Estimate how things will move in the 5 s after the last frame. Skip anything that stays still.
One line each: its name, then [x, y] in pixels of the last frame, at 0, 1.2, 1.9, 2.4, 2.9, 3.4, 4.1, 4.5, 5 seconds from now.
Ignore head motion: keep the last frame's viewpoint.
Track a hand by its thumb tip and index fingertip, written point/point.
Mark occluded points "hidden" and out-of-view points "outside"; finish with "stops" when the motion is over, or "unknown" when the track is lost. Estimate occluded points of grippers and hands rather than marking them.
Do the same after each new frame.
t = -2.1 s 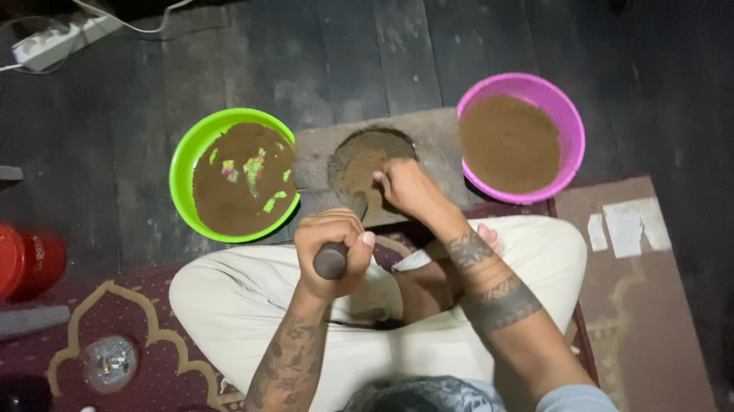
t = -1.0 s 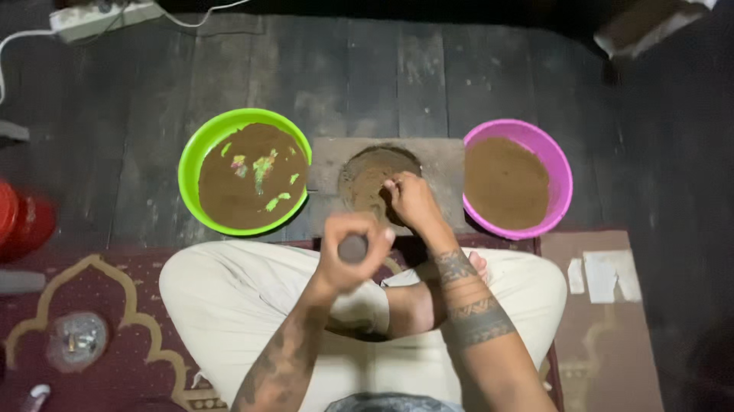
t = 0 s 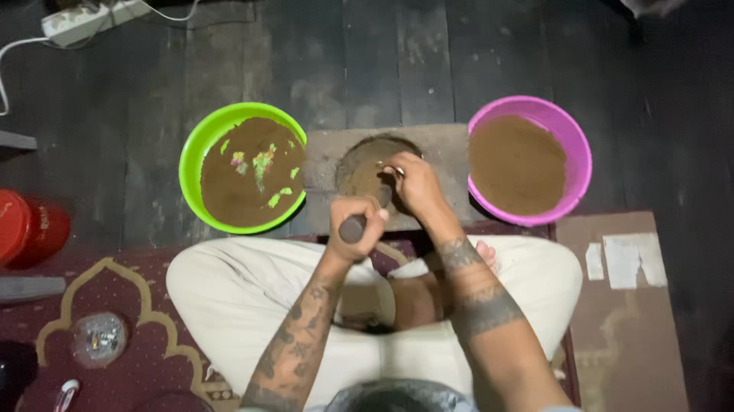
dark wooden pestle: [353, 227] [347, 239] [365, 236] [363, 271] [368, 224] [353, 212] [352, 228] [354, 282] [342, 239]
left hand: [386, 212]/[368, 232] [387, 223]/[367, 248] [402, 216]/[377, 243] [409, 244]/[380, 278] [402, 210]/[385, 233] [366, 201]/[360, 220] [388, 211]/[372, 235] [399, 256]/[370, 287] [383, 222]/[363, 249]
right hand: [384, 167]/[385, 169] [390, 163]/[388, 166] [392, 159]/[389, 161] [386, 170]/[387, 174] [385, 180]/[388, 182] [393, 165]/[395, 171] [378, 167]/[382, 175] [394, 157]/[400, 159] [385, 176]/[396, 182]

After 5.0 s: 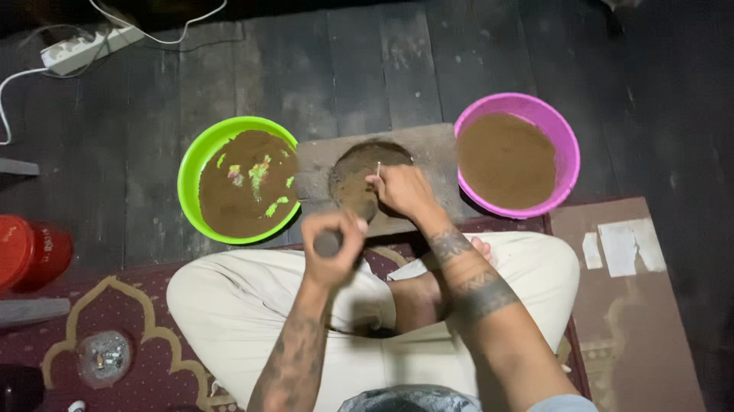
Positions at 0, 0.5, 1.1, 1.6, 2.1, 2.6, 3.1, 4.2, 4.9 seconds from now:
dark wooden pestle: [329, 240] [340, 235] [353, 243] [352, 249] [346, 287] [340, 270] [340, 241] [351, 250] [356, 244]
left hand: [367, 220]/[351, 248] [371, 213]/[357, 241] [382, 220]/[366, 248] [384, 226]/[366, 252] [392, 261]/[366, 291] [385, 244]/[361, 279] [372, 222]/[355, 246] [383, 229]/[364, 253] [386, 225]/[367, 249]
right hand: [372, 178]/[384, 184] [364, 172]/[369, 179] [376, 158]/[379, 166] [366, 168]/[363, 174] [373, 171]/[373, 175] [367, 177]/[379, 182] [366, 177]/[371, 181] [357, 176]/[354, 178] [379, 161]/[378, 164]

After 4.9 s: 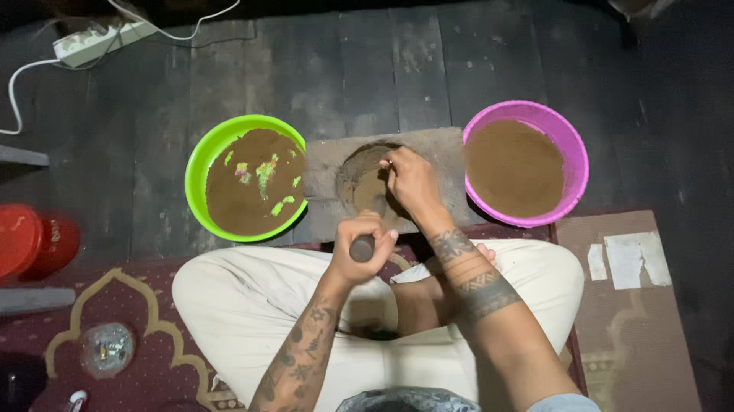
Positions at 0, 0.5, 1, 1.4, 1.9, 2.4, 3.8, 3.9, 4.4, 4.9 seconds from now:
dark wooden pestle: [362, 246] [353, 251] [351, 264] [347, 257] [366, 247] [358, 255] [357, 248] [352, 241] [366, 255] [354, 271]
small metal spoon: [388, 164] [377, 175] [383, 175] [384, 174] [377, 177] [388, 171] [389, 168] [381, 168] [377, 170] [383, 177]
left hand: [394, 229]/[374, 252] [386, 228]/[368, 255] [397, 242]/[369, 270] [387, 235]/[369, 266] [399, 230]/[379, 253] [397, 237]/[373, 257] [392, 224]/[372, 253] [387, 221]/[368, 248] [403, 233]/[380, 256] [405, 248]/[373, 280]
right hand: [387, 164]/[387, 168] [374, 179]/[368, 178] [382, 170]/[385, 173] [392, 179]/[391, 178] [370, 175]/[371, 179] [385, 168]/[386, 172] [384, 166]/[382, 168] [384, 169]/[383, 172] [380, 172]/[374, 171] [380, 174]/[382, 178]

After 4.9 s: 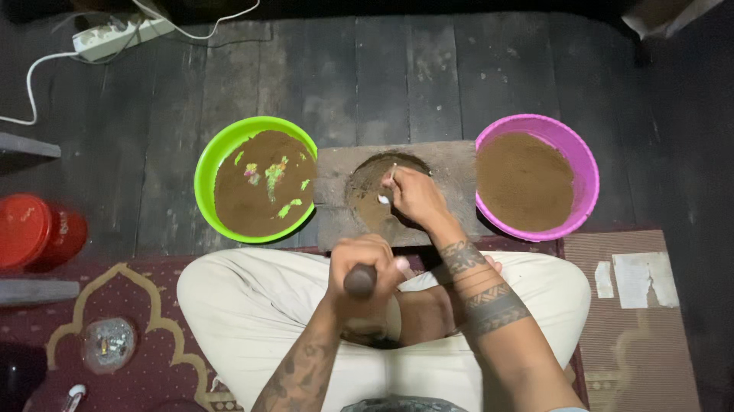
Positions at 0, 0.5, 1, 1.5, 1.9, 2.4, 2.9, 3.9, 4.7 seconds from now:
dark wooden pestle: [360, 279] [362, 289] [358, 262] [380, 251] [355, 287] [358, 295] [370, 261] [375, 273] [376, 259]
left hand: [411, 258]/[378, 289] [420, 265]/[379, 299] [402, 244]/[374, 273] [418, 238]/[393, 261] [408, 266]/[379, 297] [411, 272]/[382, 304] [410, 246]/[388, 273] [413, 253]/[386, 274] [411, 235]/[391, 266]
right hand: [386, 181]/[388, 186] [384, 193]/[392, 197] [381, 196]/[384, 200] [399, 176]/[394, 178] [386, 183]/[390, 188] [381, 196]/[389, 201] [388, 189]/[396, 199] [385, 181]/[384, 184] [382, 189]/[383, 192]

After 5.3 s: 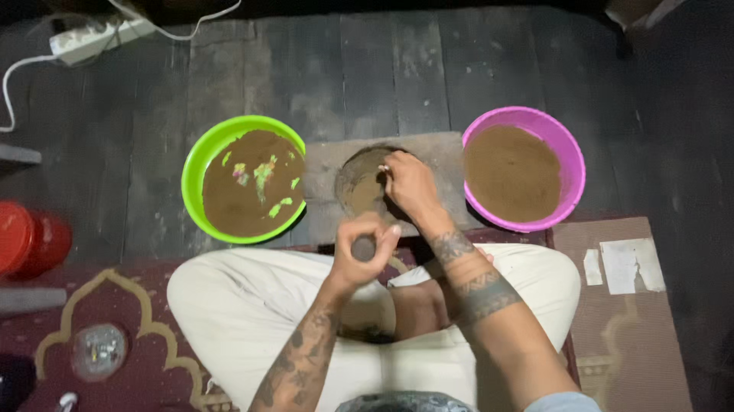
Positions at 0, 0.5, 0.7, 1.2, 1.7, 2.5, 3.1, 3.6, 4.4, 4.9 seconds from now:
dark wooden pestle: [364, 246] [349, 249] [343, 245] [377, 246] [362, 256] [371, 249] [352, 248] [369, 257] [364, 258] [369, 253]
small metal spoon: [384, 168] [376, 170] [374, 189] [389, 164] [373, 179] [381, 173] [381, 181] [389, 172] [374, 187] [385, 171]
left hand: [397, 226]/[376, 255] [385, 224]/[364, 252] [381, 225]/[359, 256] [410, 232]/[389, 254] [398, 237]/[379, 262] [406, 234]/[386, 257] [386, 226]/[370, 254] [405, 238]/[379, 261] [402, 247]/[382, 272] [404, 244]/[383, 261]
right hand: [386, 169]/[386, 172] [370, 172]/[368, 172] [373, 192]/[379, 195] [389, 164]/[386, 164] [376, 174]/[372, 177] [388, 174]/[385, 176] [372, 180]/[372, 181] [382, 168]/[385, 177] [367, 185]/[371, 191] [384, 167]/[383, 170]

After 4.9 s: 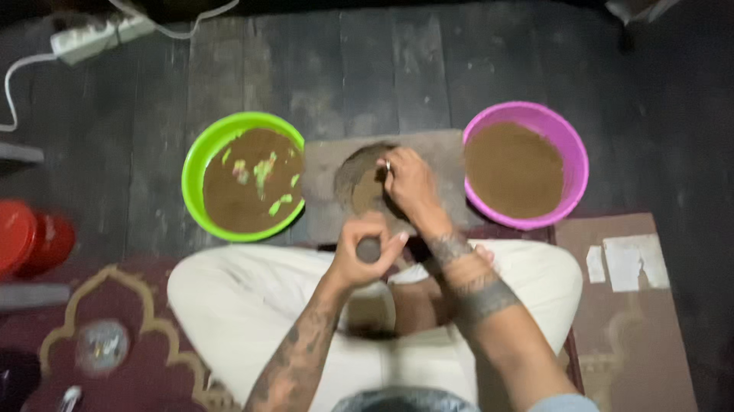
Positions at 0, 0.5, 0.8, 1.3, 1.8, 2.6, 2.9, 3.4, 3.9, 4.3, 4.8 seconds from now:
dark wooden pestle: [368, 248] [364, 255] [358, 267] [366, 247] [364, 252] [358, 264] [369, 255] [358, 275] [364, 301] [370, 258] [356, 252]
small metal spoon: [387, 166] [378, 176] [375, 179] [386, 176] [374, 173] [381, 178] [378, 173] [381, 173] [382, 182] [380, 166] [405, 171]
left hand: [403, 239]/[383, 256] [402, 240]/[377, 259] [406, 248]/[373, 277] [404, 236]/[379, 256] [403, 236]/[377, 259] [403, 245]/[373, 276] [410, 245]/[383, 261] [404, 257]/[374, 281] [409, 288]/[378, 305] [406, 242]/[381, 258] [390, 231]/[367, 256]
right hand: [385, 163]/[384, 165] [370, 173]/[370, 177] [369, 187]/[377, 193] [386, 171]/[389, 177] [368, 174]/[364, 174] [381, 186]/[385, 189] [376, 172]/[372, 172] [376, 182]/[388, 187] [379, 189]/[390, 195] [378, 164]/[376, 169] [401, 170]/[411, 182]

